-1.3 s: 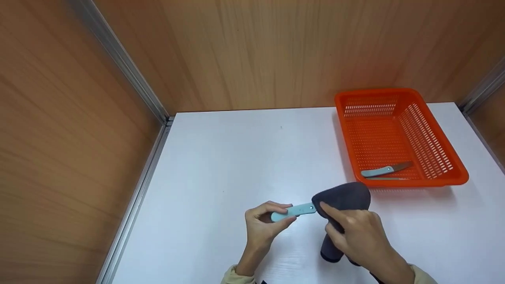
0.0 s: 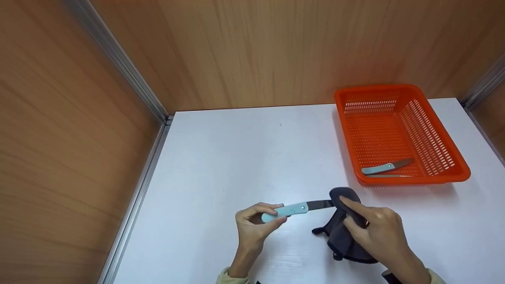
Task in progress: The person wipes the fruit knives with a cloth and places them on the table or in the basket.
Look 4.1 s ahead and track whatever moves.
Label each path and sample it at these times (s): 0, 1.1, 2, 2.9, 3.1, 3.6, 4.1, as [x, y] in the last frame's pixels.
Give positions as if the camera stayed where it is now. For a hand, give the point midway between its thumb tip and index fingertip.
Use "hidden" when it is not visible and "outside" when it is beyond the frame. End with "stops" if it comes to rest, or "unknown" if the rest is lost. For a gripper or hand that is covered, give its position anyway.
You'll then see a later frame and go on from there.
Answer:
fruit knife with light blue handle: [300, 208] [306, 211] [299, 208] [303, 206] [303, 206] [300, 206] [307, 193]
dark navy cloth: [344, 229] [342, 210] [343, 227] [338, 219] [340, 207] [337, 210] [360, 228]
left hand: [279, 217] [287, 220] [278, 217] [284, 214] [283, 215] [279, 215] [285, 198]
right hand: [342, 208] [325, 217] [343, 206] [331, 207] [321, 212] [327, 212] [362, 207]

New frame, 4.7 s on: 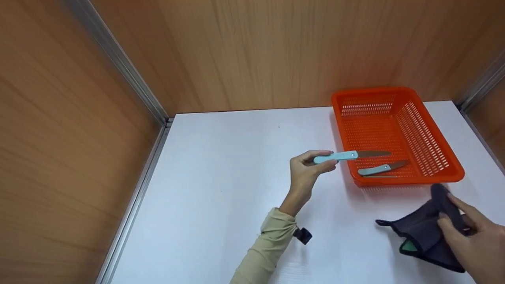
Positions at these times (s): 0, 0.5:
fruit knife with light blue handle: [352, 155] [376, 142]
left hand: [331, 158] [366, 144]

